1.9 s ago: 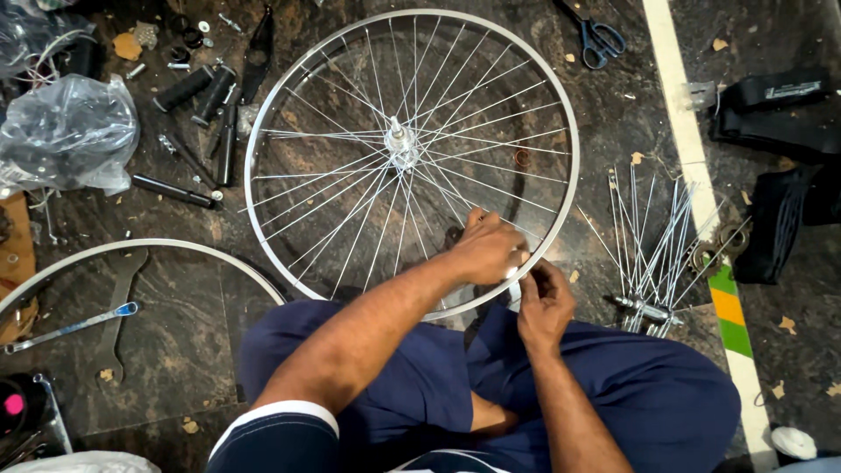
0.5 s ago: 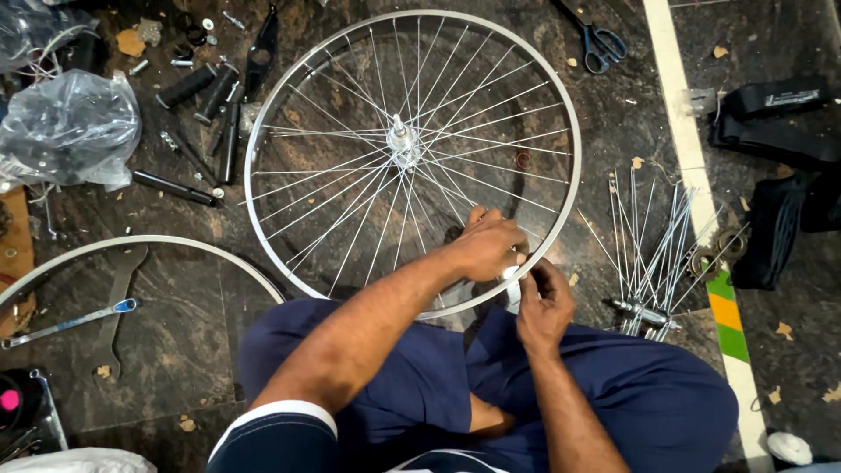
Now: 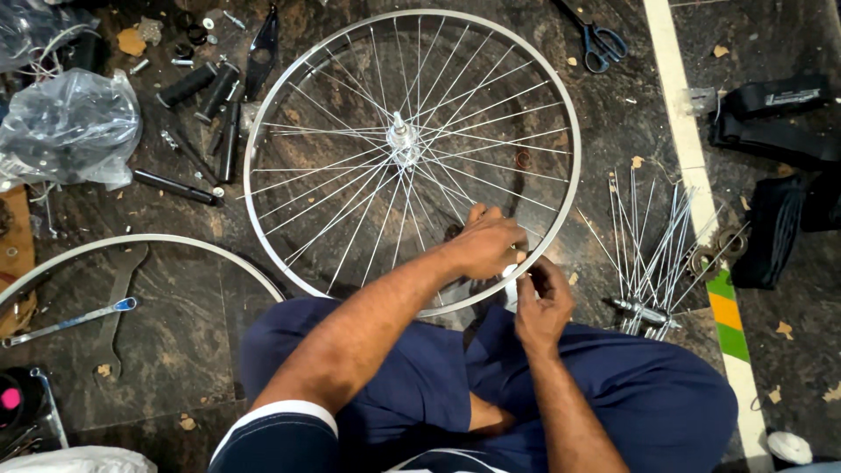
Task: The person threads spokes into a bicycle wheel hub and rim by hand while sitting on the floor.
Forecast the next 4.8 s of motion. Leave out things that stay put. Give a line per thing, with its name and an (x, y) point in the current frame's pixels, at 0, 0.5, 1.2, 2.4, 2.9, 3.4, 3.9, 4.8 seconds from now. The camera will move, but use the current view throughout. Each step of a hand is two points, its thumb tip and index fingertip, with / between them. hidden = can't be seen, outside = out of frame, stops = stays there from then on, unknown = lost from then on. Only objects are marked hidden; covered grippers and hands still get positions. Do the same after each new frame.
silver spoked bicycle wheel: (410, 159) (408, 155) (413, 156) (427, 147) (442, 154) (444, 158) (432, 156) (401, 155)
left hand: (523, 260)/(520, 255) (416, 180)/(388, 148) (435, 209)/(421, 209) (481, 257)/(471, 251) (499, 258)/(487, 248) (510, 259)/(495, 254) (510, 254)/(499, 249) (514, 234)/(508, 236)
right hand: (522, 273)/(531, 257) (506, 264)/(524, 250) (507, 266)/(526, 252) (611, 338)/(658, 309) (654, 415)/(689, 417) (647, 395)/(666, 397) (669, 402)/(674, 404) (728, 327)/(736, 314)

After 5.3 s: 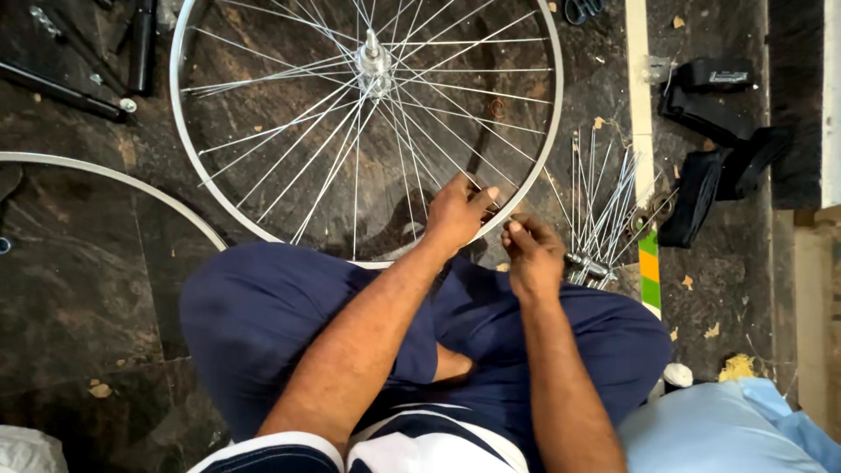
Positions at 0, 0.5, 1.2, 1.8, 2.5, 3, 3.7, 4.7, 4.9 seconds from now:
left hand: (495, 192)/(480, 194) (491, 190)/(477, 192) (487, 191)/(475, 191) (484, 191)/(473, 194) (495, 217)/(497, 198) (492, 215)/(497, 200) (487, 214)/(495, 196) stops
right hand: (512, 225)/(513, 218) (497, 221)/(500, 214) (495, 221)/(498, 213) (493, 219)/(498, 213) (485, 222)/(490, 214) stops

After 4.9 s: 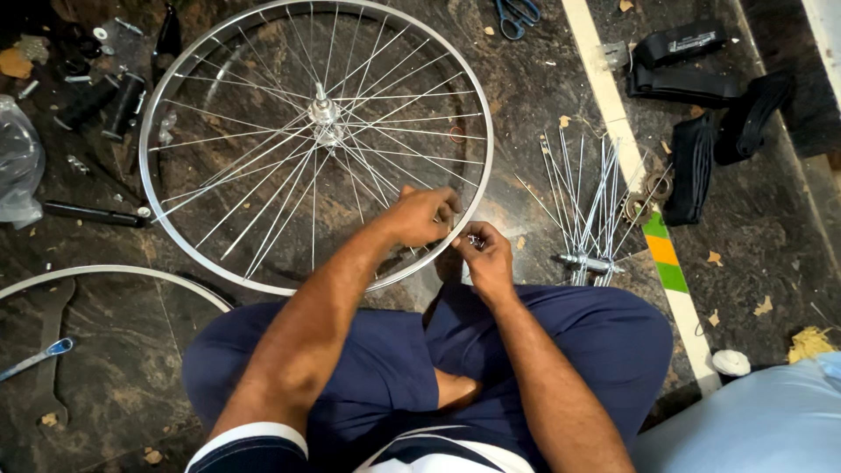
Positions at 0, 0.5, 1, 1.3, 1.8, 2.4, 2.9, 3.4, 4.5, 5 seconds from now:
left hand: (448, 230)/(454, 210) (450, 222)/(455, 214) (448, 222)/(454, 213) (448, 221)/(454, 212) (449, 222)/(455, 212) (440, 217)/(437, 195) (422, 230)/(420, 230) (434, 213)/(423, 213) (432, 215)/(422, 215) (437, 222)/(417, 216)
right hand: (454, 240)/(458, 233) (453, 240)/(457, 233) (453, 240)/(457, 233) (453, 239)/(458, 231) (452, 239)/(457, 230) (461, 234)/(456, 225) (467, 226)/(468, 225) (455, 238)/(456, 230) (442, 236)/(446, 229) (444, 233)/(449, 231)

